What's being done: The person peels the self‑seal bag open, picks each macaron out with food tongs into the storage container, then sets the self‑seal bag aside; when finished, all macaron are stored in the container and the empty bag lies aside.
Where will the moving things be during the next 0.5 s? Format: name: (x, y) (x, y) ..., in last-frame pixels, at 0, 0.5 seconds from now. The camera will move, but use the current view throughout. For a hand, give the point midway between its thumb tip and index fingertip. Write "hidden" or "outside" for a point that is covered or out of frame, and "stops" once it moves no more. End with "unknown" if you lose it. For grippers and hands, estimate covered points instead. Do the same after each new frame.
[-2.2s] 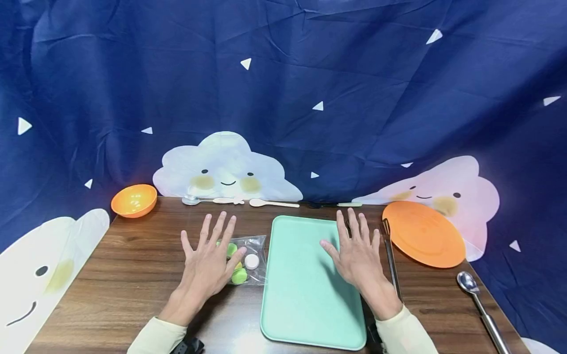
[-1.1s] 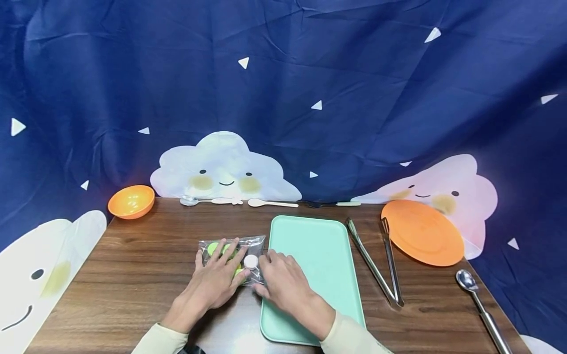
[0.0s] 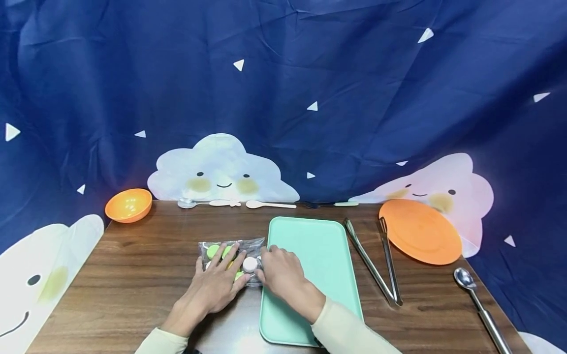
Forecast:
right hand: (269, 262) (284, 263)

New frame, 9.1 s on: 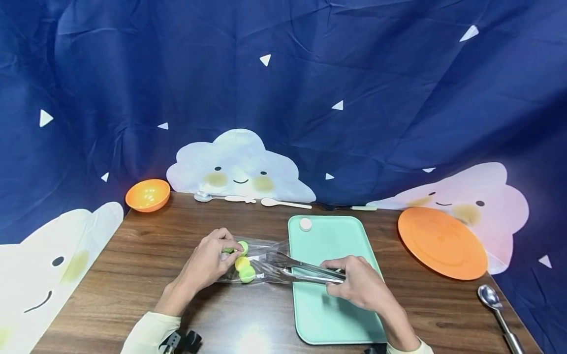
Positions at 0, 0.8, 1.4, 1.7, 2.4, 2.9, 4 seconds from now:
metal food tongs: hidden (287, 274) (346, 245) (351, 245) (351, 250) (306, 268) (300, 270)
green macaron: (247, 274) (243, 275) (309, 225) (320, 224) stops

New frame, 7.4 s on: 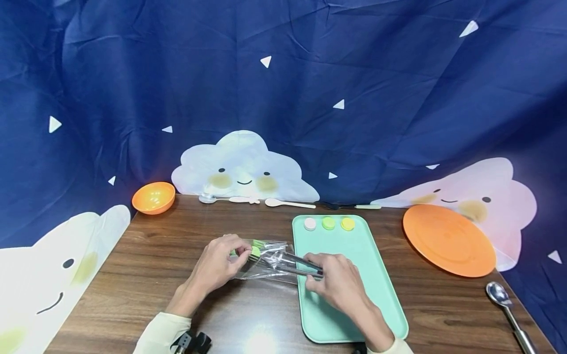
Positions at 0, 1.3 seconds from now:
metal food tongs: (288, 262) (334, 267)
green macaron: (256, 250) (313, 237)
right hand: (315, 270) (359, 273)

